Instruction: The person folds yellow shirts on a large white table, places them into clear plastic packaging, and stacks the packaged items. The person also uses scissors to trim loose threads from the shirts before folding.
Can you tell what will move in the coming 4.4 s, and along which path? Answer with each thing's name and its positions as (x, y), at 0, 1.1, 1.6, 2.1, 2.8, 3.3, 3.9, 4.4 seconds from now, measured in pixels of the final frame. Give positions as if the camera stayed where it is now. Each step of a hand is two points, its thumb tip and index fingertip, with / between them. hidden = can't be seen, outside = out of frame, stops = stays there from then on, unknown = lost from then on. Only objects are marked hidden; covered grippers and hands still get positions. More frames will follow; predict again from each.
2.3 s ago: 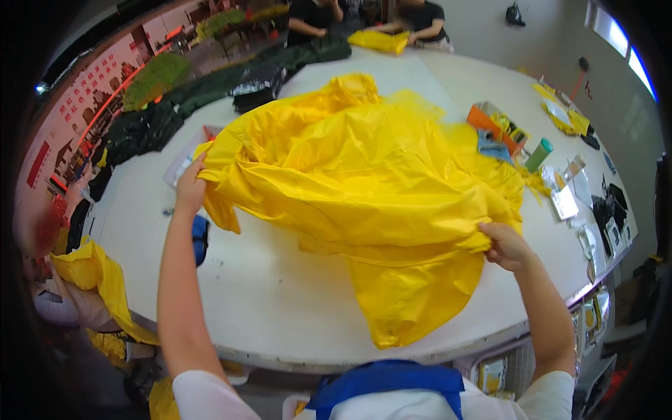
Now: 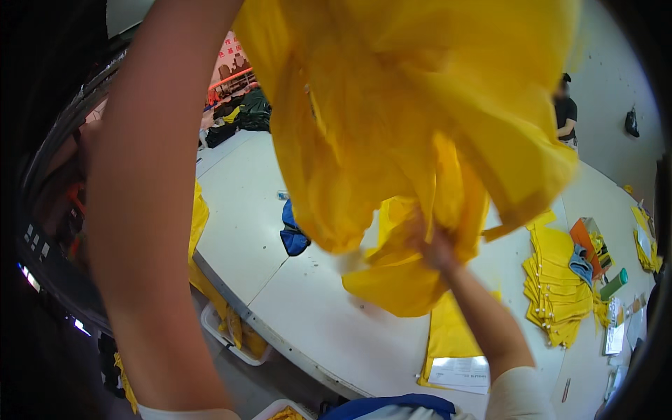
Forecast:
yellow hooded jacket: (404, 131) (481, 253) (461, 278) (460, 280) (466, 307) (467, 309) (458, 308) (458, 311)
right hand: (424, 213)/(411, 202) (492, 311)/(496, 300) (444, 386)/(457, 363) (456, 353)/(453, 350) (493, 407)/(491, 401) (452, 416)/(464, 402) (432, 413)/(436, 399) (527, 372)/(540, 365)

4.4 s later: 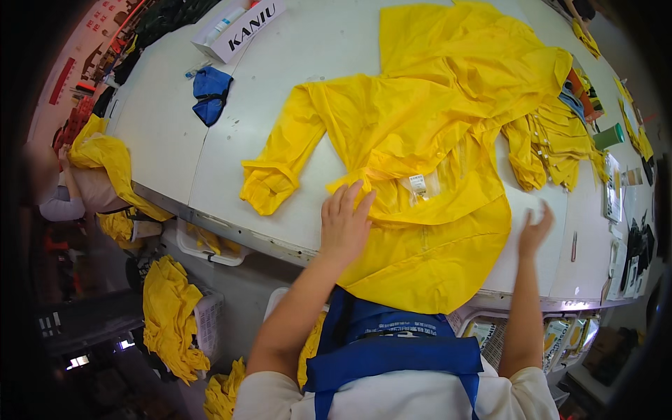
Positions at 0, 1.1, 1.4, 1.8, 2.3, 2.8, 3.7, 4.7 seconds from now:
yellow hooded jacket: (420, 126) (453, 133) (445, 142) (438, 135) (432, 132) (426, 134) (430, 125) (429, 127)
small thread snips: (574, 247) (574, 252) (572, 228) (415, 228) (400, 225) (527, 238) stops
left hand: (366, 220)/(368, 204) (379, 208)/(386, 198) (379, 208)/(385, 198) (385, 201)/(385, 195) (382, 200)/(382, 195) (333, 213)/(327, 198) (425, 278)/(428, 264) (392, 223)/(392, 199)
right hand: (528, 215)/(541, 208) (568, 253)/(579, 254) (565, 240)/(564, 234) (411, 246)/(417, 223) (400, 238)/(404, 221) (522, 246)/(535, 235) (477, 262)/(492, 249) (431, 272)/(421, 258)

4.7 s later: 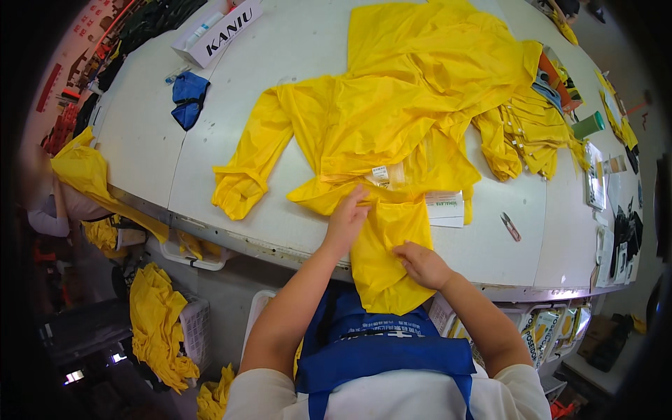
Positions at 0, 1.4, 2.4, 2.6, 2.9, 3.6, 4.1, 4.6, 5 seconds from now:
yellow hooded jacket: (399, 121) (388, 123) (400, 112) (398, 111) (399, 111) (399, 106) (402, 103) (405, 96) (403, 95)
small thread snips: (510, 226) (492, 228) (501, 236) stops
left hand: (365, 217)/(364, 194) (395, 265)/(404, 238) (382, 235)/(375, 229) (380, 228)/(371, 227) (382, 234)/(372, 232) (387, 241)/(384, 236) (394, 238)/(388, 227) (384, 215)/(377, 209) (379, 218)/(376, 208)
right hand: (407, 265)/(396, 251) (491, 236)/(499, 219) (410, 211)/(414, 212) (414, 210)/(418, 210) (407, 230)/(405, 226) (408, 251)/(407, 239) (403, 237)/(403, 229) (399, 217)/(399, 209) (403, 218)/(405, 209)

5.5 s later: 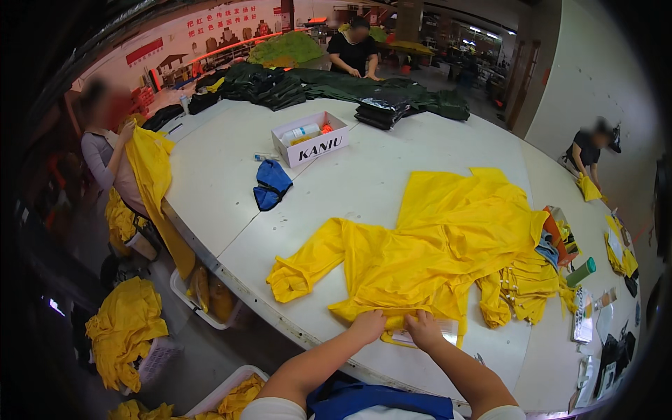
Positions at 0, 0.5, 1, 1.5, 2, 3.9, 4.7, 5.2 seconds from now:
yellow hooded jacket: (430, 254) (428, 260) (426, 267) (422, 271) (425, 275) (446, 281) (395, 283) (383, 252)
left hand: (383, 326)/(382, 320) (383, 338)/(380, 332) (388, 347)/(388, 340) (411, 358)/(418, 342) (414, 353)/(420, 348) (438, 323)/(439, 301) (319, 293)/(328, 268) (294, 235)/(295, 231)
right hand: (407, 329)/(410, 319) (416, 342)/(417, 337) (410, 346)/(412, 344) (430, 353)/(427, 344) (438, 346)/(436, 339) (496, 265)/(495, 265) (482, 262)/(486, 264) (475, 282)/(476, 272)

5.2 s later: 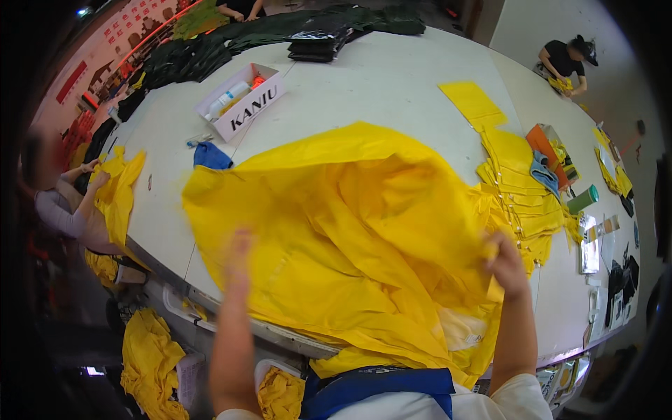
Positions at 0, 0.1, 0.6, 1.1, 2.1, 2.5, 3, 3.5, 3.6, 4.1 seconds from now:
yellow hooded jacket: (352, 241) (339, 250) (322, 267) (272, 271) (280, 267) (288, 261) (296, 253) (270, 270) (264, 272) (246, 282)
left hand: (239, 246)/(239, 238) (312, 247)/(324, 238) (342, 315)/(344, 309) (289, 315)/(293, 297) (240, 306)/(226, 301) (244, 303)/(239, 300) (249, 292)/(247, 292) (240, 294)/(242, 290) (232, 292)/(233, 289) (235, 299)/(230, 299)
right hand: (480, 263)/(481, 249) (443, 323)/(443, 311) (385, 306)/(386, 291) (300, 286)/(288, 273) (279, 293)/(280, 291) (273, 313)/(279, 307) (276, 319)/(275, 312) (262, 319)/(265, 320) (263, 318)/(266, 320) (253, 303)/(267, 301)

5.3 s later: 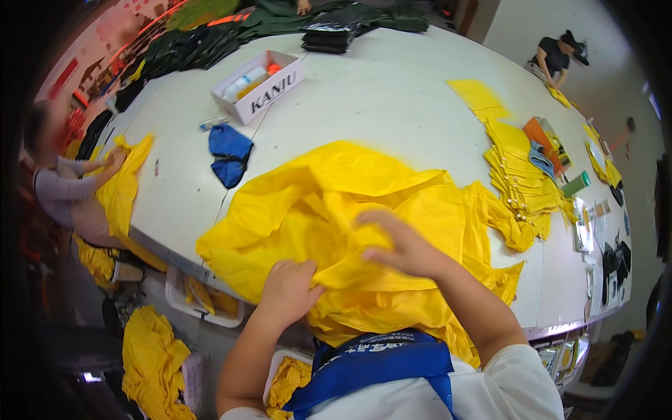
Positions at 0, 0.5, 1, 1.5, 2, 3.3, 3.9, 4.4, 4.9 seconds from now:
yellow hooded jacket: (362, 247) (401, 239) (387, 238) (398, 236) (398, 241) (391, 255) (386, 255) (385, 259) (372, 258)
left hand: (326, 286)/(309, 282) (236, 233)/(257, 231) (216, 189)/(243, 185) (308, 198)/(307, 169) (296, 172)/(307, 148) (408, 315)/(409, 302) (397, 311)/(391, 308) (335, 300)/(331, 294) (317, 302)/(315, 298)
right hand: (367, 254)/(362, 223) (485, 145)/(458, 116) (509, 274)/(508, 262) (435, 253)/(432, 243) (371, 227)/(372, 238) (469, 309)/(464, 306) (459, 314)/(461, 322) (509, 292)/(514, 288) (387, 303)/(389, 301)

